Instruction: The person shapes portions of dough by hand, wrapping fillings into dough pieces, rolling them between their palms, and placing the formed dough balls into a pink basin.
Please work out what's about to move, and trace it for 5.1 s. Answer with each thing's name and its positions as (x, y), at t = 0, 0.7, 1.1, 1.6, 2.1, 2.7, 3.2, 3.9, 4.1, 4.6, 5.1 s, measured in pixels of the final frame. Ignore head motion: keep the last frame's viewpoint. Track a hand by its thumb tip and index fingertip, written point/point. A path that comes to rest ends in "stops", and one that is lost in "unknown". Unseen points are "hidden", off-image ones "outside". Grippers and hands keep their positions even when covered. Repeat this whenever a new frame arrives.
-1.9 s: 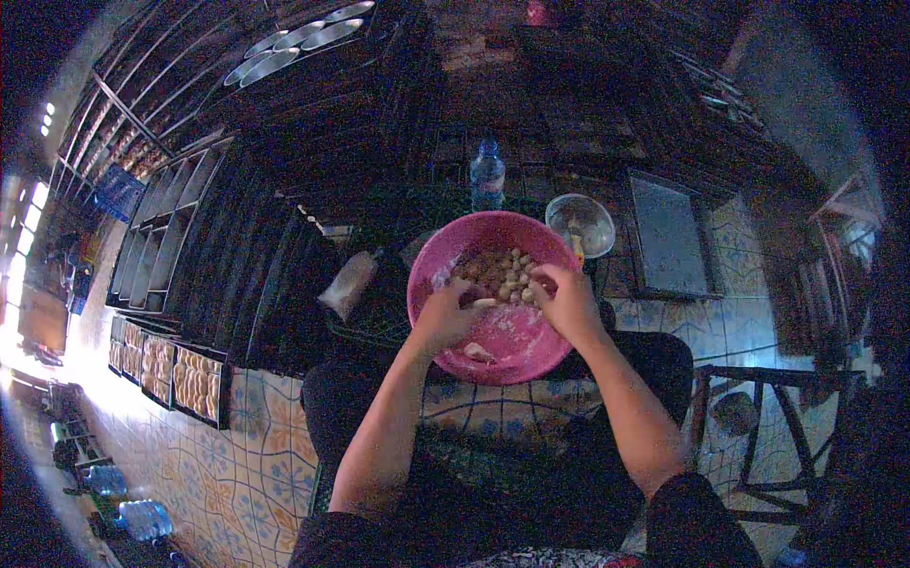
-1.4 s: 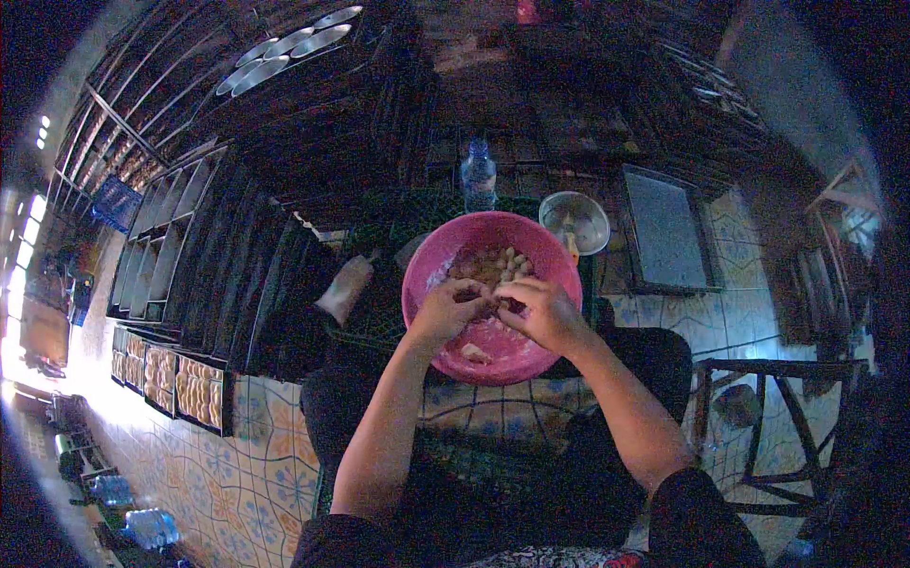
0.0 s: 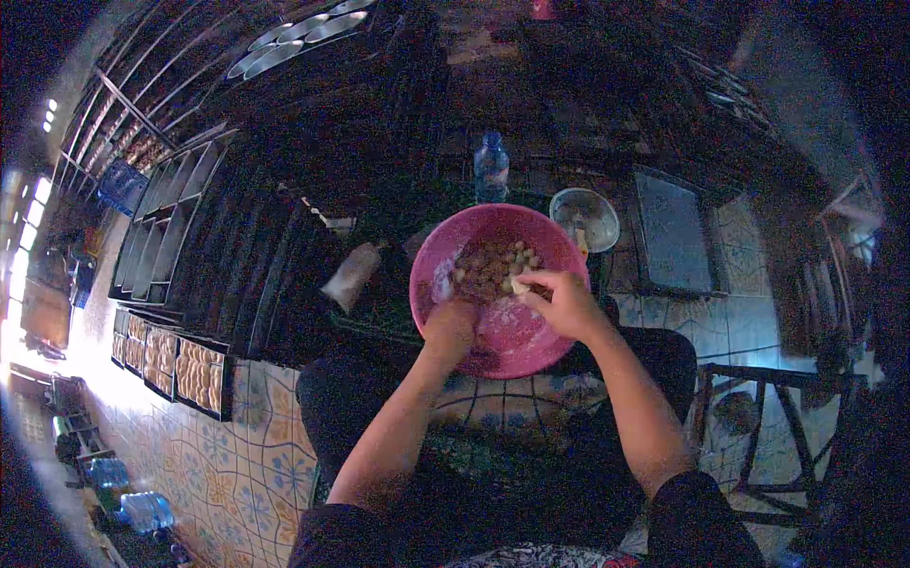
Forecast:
small pale dough piece: (519, 285) (505, 298) (503, 286) (500, 295) (498, 289) (503, 281) (505, 294) (506, 298) (503, 293) (493, 281) (501, 284)
left hand: (470, 317)/(469, 310) (498, 291)/(502, 292) (490, 280)/(498, 281) (505, 290)/(496, 279) (494, 282)/(495, 281) (500, 278)/(498, 275) (491, 282)/(494, 281) (497, 291)/(490, 273) (496, 297)/(492, 279) (484, 279)/(483, 280) (491, 285)/(491, 284)
right hand: (519, 294)/(521, 281) (507, 305)/(515, 279) (512, 292)/(519, 281) (509, 308)/(511, 281) (502, 295)/(509, 278) (514, 283)/(515, 273) (507, 303)/(502, 277) (504, 304)/(509, 285) (503, 303)/(507, 283) (534, 252)/(508, 257) (508, 285)/(504, 277)

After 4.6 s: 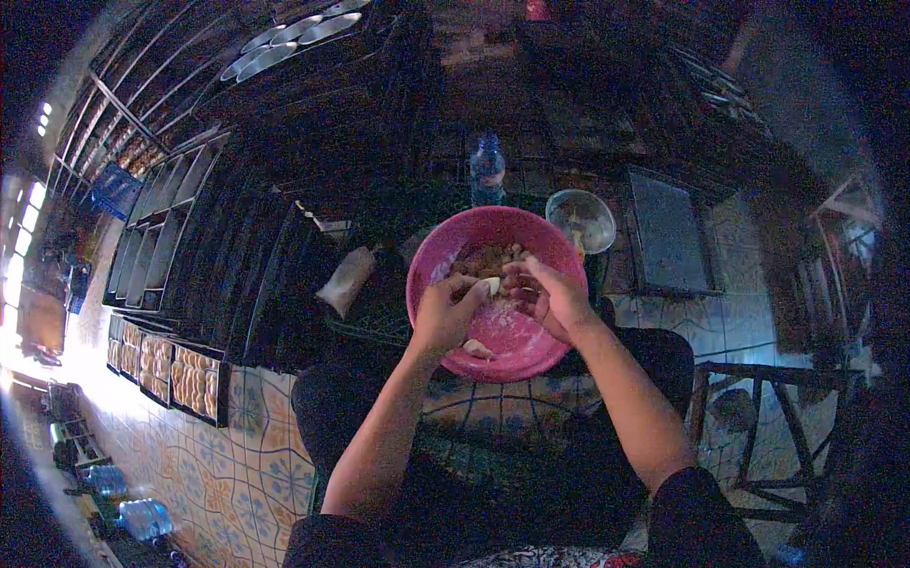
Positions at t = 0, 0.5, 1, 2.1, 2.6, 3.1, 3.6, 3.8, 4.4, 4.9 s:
small pale dough piece: (492, 285) (500, 287) (504, 289) (496, 301) (504, 298) (506, 305) (500, 295) (505, 293) (496, 296) (512, 288)
left hand: (483, 283)/(482, 284) (489, 289)/(490, 288) (495, 287)/(489, 276) (491, 288)/(495, 296) (491, 289)/(503, 300) (496, 295)/(493, 291) (494, 294)/(488, 278) (497, 295)/(489, 278) (488, 285)/(480, 280) (498, 288)/(496, 280)
right hand: (533, 256)/(507, 260) (507, 288)/(503, 281) (505, 294)/(512, 275) (503, 309)/(505, 284) (508, 305)/(511, 290) (506, 314)/(519, 299) (506, 304)/(517, 291) (510, 300)/(516, 285) (514, 304)/(512, 280) (514, 294)/(520, 279)

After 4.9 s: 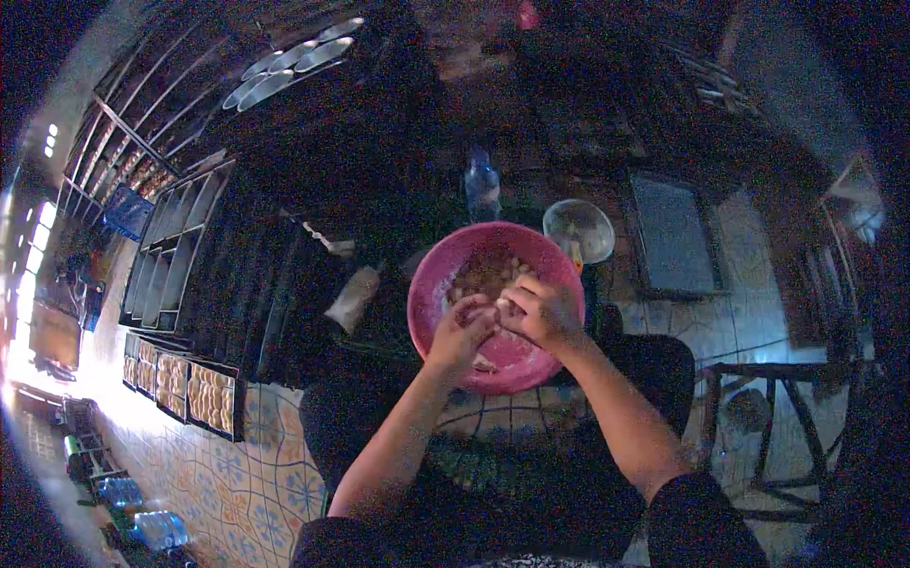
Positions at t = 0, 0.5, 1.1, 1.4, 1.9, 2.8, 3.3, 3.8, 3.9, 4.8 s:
small pale dough piece: (500, 304) (494, 309) (492, 305) (491, 308) (487, 305) (482, 303) (472, 288) (493, 300) (491, 301) (486, 308)
left hand: (487, 304)/(487, 297) (481, 301)/(488, 297) (482, 302)/(489, 302) (486, 305)/(481, 302) (477, 294)/(484, 301) (479, 301)/(481, 299) (466, 286)/(467, 281) (484, 301)/(487, 299) (484, 303)/(488, 301) (471, 303)/(468, 298)
right hand: (502, 310)/(507, 296) (500, 315)/(496, 294) (496, 314)/(494, 297) (497, 312)/(500, 299) (496, 308)/(495, 295) (490, 311)/(489, 292) (475, 294)/(476, 280) (495, 306)/(491, 289) (495, 311)/(491, 291) (485, 311)/(485, 296)

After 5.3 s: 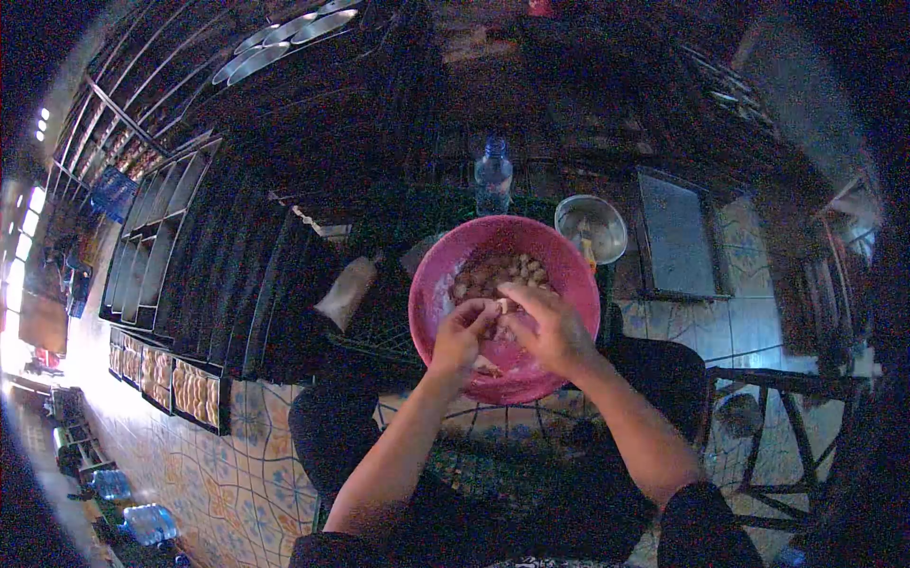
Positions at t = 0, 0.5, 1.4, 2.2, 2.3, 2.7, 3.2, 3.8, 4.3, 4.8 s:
left hand: (495, 305)/(499, 305) (495, 307)/(499, 305) (494, 312)/(495, 306) (489, 314)/(486, 301) (487, 314)/(485, 302) (486, 306)/(492, 305) (487, 305)/(495, 302) (485, 301)/(491, 297) (490, 304)/(486, 294) (503, 310)/(489, 289)
right hand: (508, 312)/(506, 286) (509, 313)/(506, 279) (510, 314)/(509, 304) (510, 307)/(509, 288) (506, 318)/(505, 295) (502, 317)/(509, 304) (510, 328)/(510, 302) (509, 320)/(507, 304) (510, 311)/(500, 301) (514, 315)/(511, 298)

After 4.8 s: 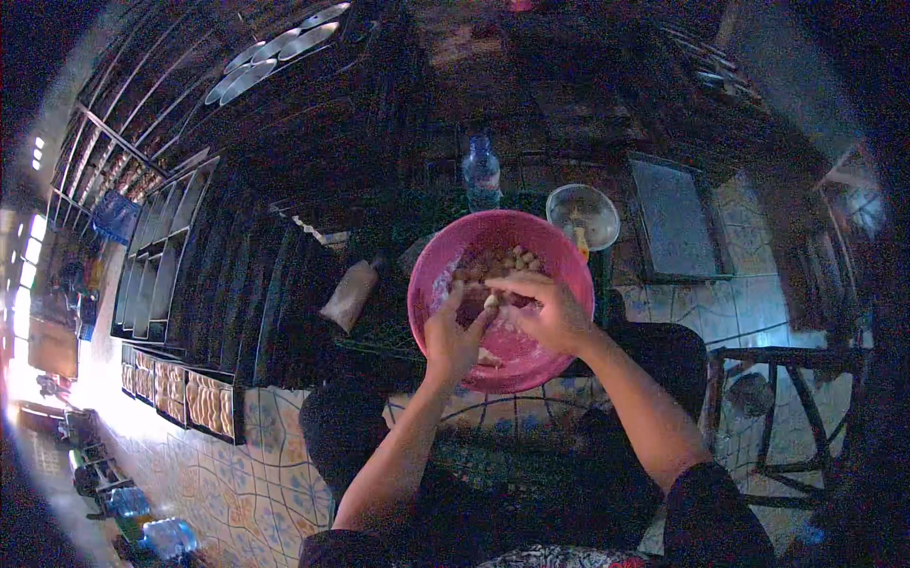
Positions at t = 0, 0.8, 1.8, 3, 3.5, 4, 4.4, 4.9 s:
small pale dough piece: hidden hidden hidden (495, 303) (499, 300) (524, 290) (512, 300) (508, 294)
left hand: (493, 300)/(479, 281) (487, 302)/(487, 297) (472, 325)/(470, 318) (491, 300)/(496, 297) (483, 295)/(486, 287) (490, 322)/(487, 310) (465, 340)/(463, 337) (492, 303)/(487, 286)
right hand: (502, 304)/(499, 288) (499, 315)/(497, 292) (533, 272)/(525, 249) (502, 313)/(500, 295) (501, 302)/(499, 291) (520, 293)/(521, 279) (513, 296)/(515, 288) (513, 292)/(505, 281)

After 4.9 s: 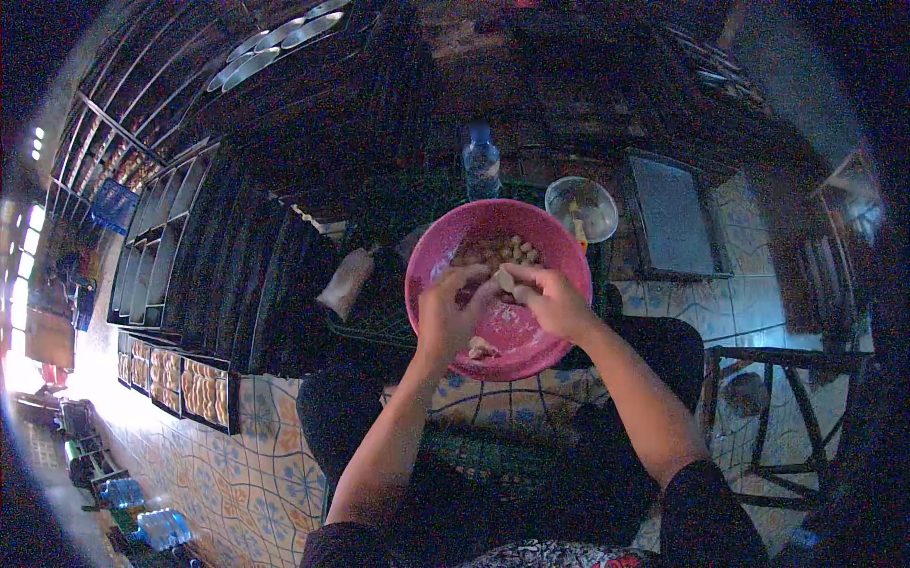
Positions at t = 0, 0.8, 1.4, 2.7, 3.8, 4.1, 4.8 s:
right hand: (509, 278)/(502, 268) (510, 277)/(506, 268) (512, 280)/(523, 256) (501, 303)/(497, 282) (510, 281)/(506, 273) (502, 293)/(505, 272) (503, 293)/(507, 267)

